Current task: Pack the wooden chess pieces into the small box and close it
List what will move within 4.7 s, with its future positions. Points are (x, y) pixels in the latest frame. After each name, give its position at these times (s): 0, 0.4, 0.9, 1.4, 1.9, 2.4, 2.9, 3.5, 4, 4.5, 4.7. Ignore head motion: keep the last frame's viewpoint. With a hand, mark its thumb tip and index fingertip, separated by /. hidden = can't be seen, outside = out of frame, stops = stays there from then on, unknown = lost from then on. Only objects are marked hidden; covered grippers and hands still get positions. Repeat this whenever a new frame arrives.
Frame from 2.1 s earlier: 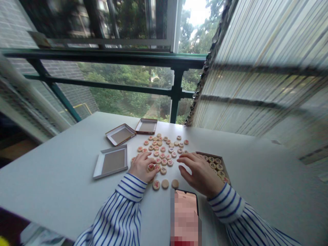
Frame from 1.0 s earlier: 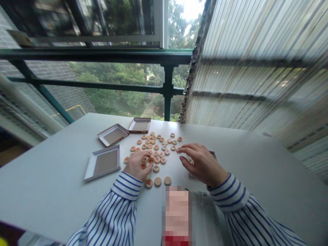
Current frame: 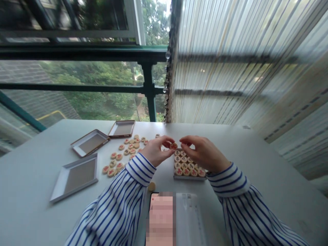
round wooden chess piece: (174, 146) (173, 146) (175, 147) (176, 147) (176, 150) (178, 155) (178, 160) (178, 162) stops
left hand: (174, 150)/(174, 143) (175, 152)/(175, 143) (174, 149)/(174, 145) (175, 147)/(175, 144) (175, 148)/(174, 143) (173, 150)/(173, 145) (172, 157)/(174, 151) (173, 159)/(175, 152) stops
right hand: (183, 145)/(179, 143) (177, 146)/(174, 147) (177, 149)/(174, 146) (177, 151)/(175, 147) (176, 153)/(174, 149) (177, 157)/(178, 156) (179, 162)/(182, 163) (180, 163)/(182, 164) stops

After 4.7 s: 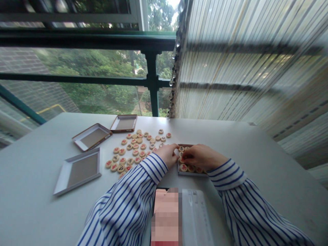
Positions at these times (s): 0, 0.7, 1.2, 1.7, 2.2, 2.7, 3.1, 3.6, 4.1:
left hand: (177, 157)/(180, 150) (176, 156)/(179, 149) (168, 141)/(168, 142) (155, 140)/(153, 140) (133, 147)/(132, 147) (122, 147)/(122, 148) (117, 149)/(117, 150) (116, 151)/(117, 151) (121, 152)/(121, 152)
right hand: (186, 161)/(185, 162) (188, 159)/(189, 161) (191, 148)/(191, 150) (190, 147)/(186, 145) (186, 148)/(183, 147) (184, 150)/(180, 149) (183, 151)/(178, 150) (184, 150)/(179, 149) (188, 146)/(183, 143)

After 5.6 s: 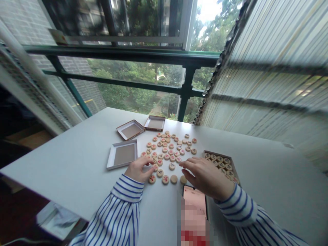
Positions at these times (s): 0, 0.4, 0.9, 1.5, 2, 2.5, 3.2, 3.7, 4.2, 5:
round wooden chess piece: (155, 167) (155, 167) (154, 167) (155, 167) (160, 162) (176, 157) (213, 146) (216, 144) (215, 147) (216, 147)
left hand: (154, 167)/(155, 164) (155, 168)/(155, 164) (155, 168)/(154, 165) (155, 168)/(156, 164) (160, 166)/(159, 158) (176, 162)/(176, 151) (214, 149)/(214, 139) (216, 149)/(216, 139) (214, 145)/(210, 142) (215, 146)/(212, 144)
right hand: (184, 170)/(180, 168) (175, 179)/(169, 174) (174, 178)/(169, 171) (174, 178)/(170, 174) (180, 175)/(175, 167) (196, 163)/(191, 157) (221, 148)/(212, 145) (221, 146)/(213, 144) (220, 148)/(212, 146) (219, 150)/(213, 145)

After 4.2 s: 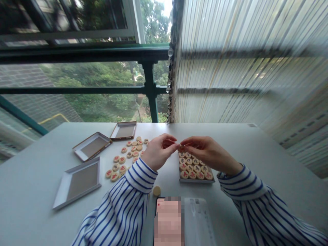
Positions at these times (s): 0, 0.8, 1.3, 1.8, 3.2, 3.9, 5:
round wooden chess piece: (181, 148) (182, 148) (183, 149) (184, 149) (190, 163) stops
left hand: (180, 145)/(178, 142) (181, 146)/(181, 143) (182, 147)/(181, 148) (182, 148)/(182, 149) (181, 162)/(181, 155) stops
right hand: (184, 148)/(178, 147) (184, 151)/(179, 145) (186, 152)/(180, 148) (186, 152)/(181, 148) (195, 165)/(195, 166) (194, 167)/(194, 166) (195, 167)/(193, 167)

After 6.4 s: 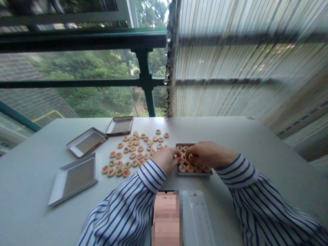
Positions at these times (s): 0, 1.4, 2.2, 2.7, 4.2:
left hand: (180, 158)/(181, 157) (169, 146)/(169, 147) (169, 147)/(167, 148) (169, 147)/(167, 148) (145, 133)/(143, 135)
right hand: (193, 159)/(189, 160) (193, 155)/(190, 155) (185, 168)/(188, 167) (185, 168)/(187, 168) (185, 143)/(181, 140)

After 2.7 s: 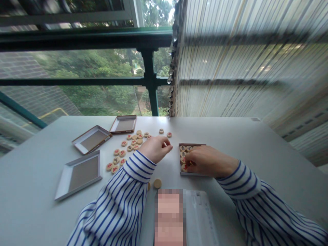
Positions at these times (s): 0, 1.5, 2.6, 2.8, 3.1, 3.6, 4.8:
round wooden chess piece: hidden (150, 154) (150, 154) (150, 154) (150, 154) (150, 153) (157, 149)
left hand: (173, 146)/(170, 148) (149, 132)/(147, 134) (150, 154)/(150, 151) (151, 154)/(150, 152) (151, 154)/(150, 151) (152, 154)/(150, 152) (159, 152)/(157, 146)
right hand: (188, 167)/(190, 168) (190, 142)/(185, 140) (166, 150)/(163, 149) (167, 151)/(165, 150) (166, 152)/(166, 151) (167, 152)/(166, 151) (178, 152)/(174, 149)

